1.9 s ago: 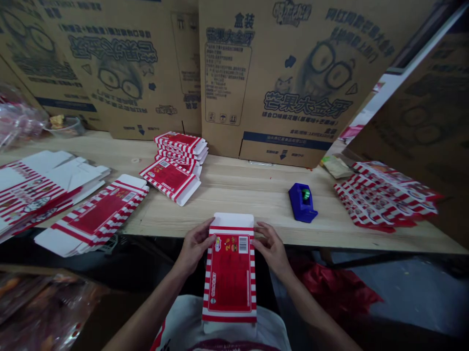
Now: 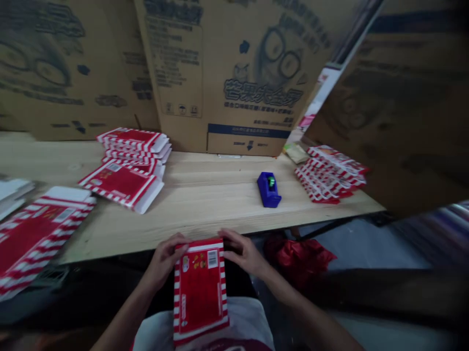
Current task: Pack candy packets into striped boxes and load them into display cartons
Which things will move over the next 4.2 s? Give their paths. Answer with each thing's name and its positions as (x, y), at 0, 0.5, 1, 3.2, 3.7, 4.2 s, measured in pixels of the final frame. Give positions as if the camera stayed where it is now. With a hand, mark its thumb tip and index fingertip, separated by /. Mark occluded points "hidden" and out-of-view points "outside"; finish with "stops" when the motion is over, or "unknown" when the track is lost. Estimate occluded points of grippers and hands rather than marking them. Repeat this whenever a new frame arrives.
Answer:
red and white striped box: (201, 291) (203, 279) (191, 265) (125, 164) stops
red and white striped box: (28, 237) (28, 237) (28, 237) (41, 239) (12, 239) (85, 237)
left hand: (191, 246)/(192, 247) (195, 241)/(193, 244) (197, 218)/(196, 219) (70, 217)/(34, 208) (34, 249)/outside (69, 228)/(6, 210)
right hand: (230, 242)/(228, 228) (276, 189)/(278, 193) unknown

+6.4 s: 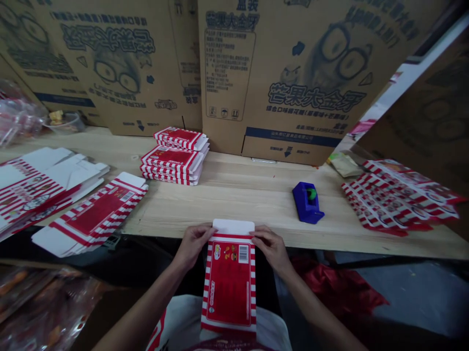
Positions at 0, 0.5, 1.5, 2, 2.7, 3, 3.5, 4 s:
red and white striped box: (230, 281) (225, 287) (229, 289) (238, 285) (235, 280) (232, 266) (214, 264) (191, 264)
left hand: (216, 231)/(217, 235) (215, 240)/(214, 243) (219, 240)/(221, 239) (221, 245)/(222, 245) (226, 241)/(222, 238) (226, 222)/(221, 219) (240, 219)/(237, 222) (217, 230)/(218, 231)
right hand: (252, 237)/(250, 235) (249, 244)/(244, 243) (247, 243)/(247, 249) (252, 249)/(248, 246) (317, 203)/(317, 208) unknown

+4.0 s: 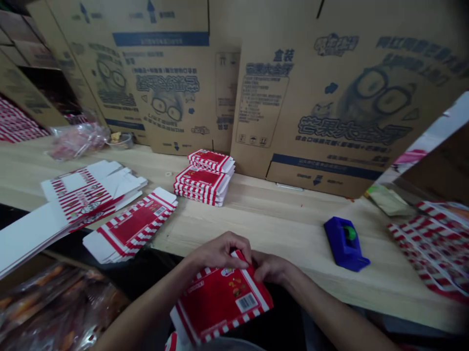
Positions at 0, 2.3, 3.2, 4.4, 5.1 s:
red and white striped box: (222, 300) (195, 170) stops
red and white striped box: (134, 224) (217, 253) (250, 313) (255, 330) (255, 329)
left hand: (250, 266)/(249, 265) (209, 250)/(206, 235) (238, 266)/(238, 244) (252, 273)/(248, 272) (250, 274)/(248, 274)
right hand: (255, 279)/(241, 266) (230, 247)/(227, 244) (275, 281)/(279, 263) (276, 280)/(279, 272) (371, 253)/(370, 254)

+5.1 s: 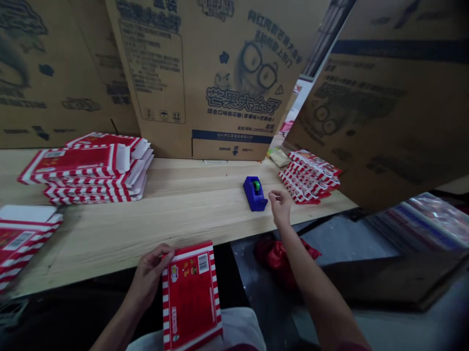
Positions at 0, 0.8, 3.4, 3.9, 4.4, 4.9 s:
red and white striped box: (191, 297) (167, 282) (76, 165) stops
red and white striped box: (13, 241) (13, 241) outside hidden (132, 292) (141, 317)
left hand: (175, 255)/(175, 256) (182, 224)/(179, 227) outside (23, 296)/outside (147, 277)/(158, 271) (151, 261)/(151, 235)
right hand: (265, 195)/(266, 196) (260, 210)/(262, 214) unknown

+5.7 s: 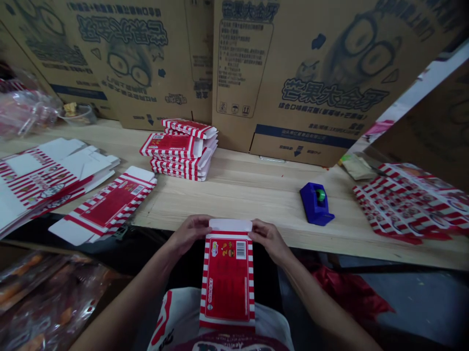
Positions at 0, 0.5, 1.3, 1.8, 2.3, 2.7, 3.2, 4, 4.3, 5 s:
red and white striped box: (228, 276) (228, 278) (238, 276) (245, 273) (226, 250) (217, 260) (212, 271) (162, 168) (149, 140) (149, 140)
red and white striped box: (107, 205) (107, 205) (107, 205) (107, 205) (107, 205) (107, 205) (107, 205) (107, 205) (107, 205) (77, 213)
left hand: (214, 231)/(217, 223) (217, 231)/(217, 229) (223, 241)/(222, 237) (233, 235)/(227, 226) (230, 206)/(225, 204) (244, 221)/(239, 221) (230, 235)/(233, 233) unknown
right hand: (248, 234)/(246, 227) (245, 231)/(245, 229) (273, 238)/(273, 223) (327, 205)/(328, 211) (332, 223)/(330, 228) (260, 230)/(265, 234) (244, 242)/(224, 242) (214, 151)/(219, 148) (149, 176)/(151, 177) (91, 173)/(101, 178)

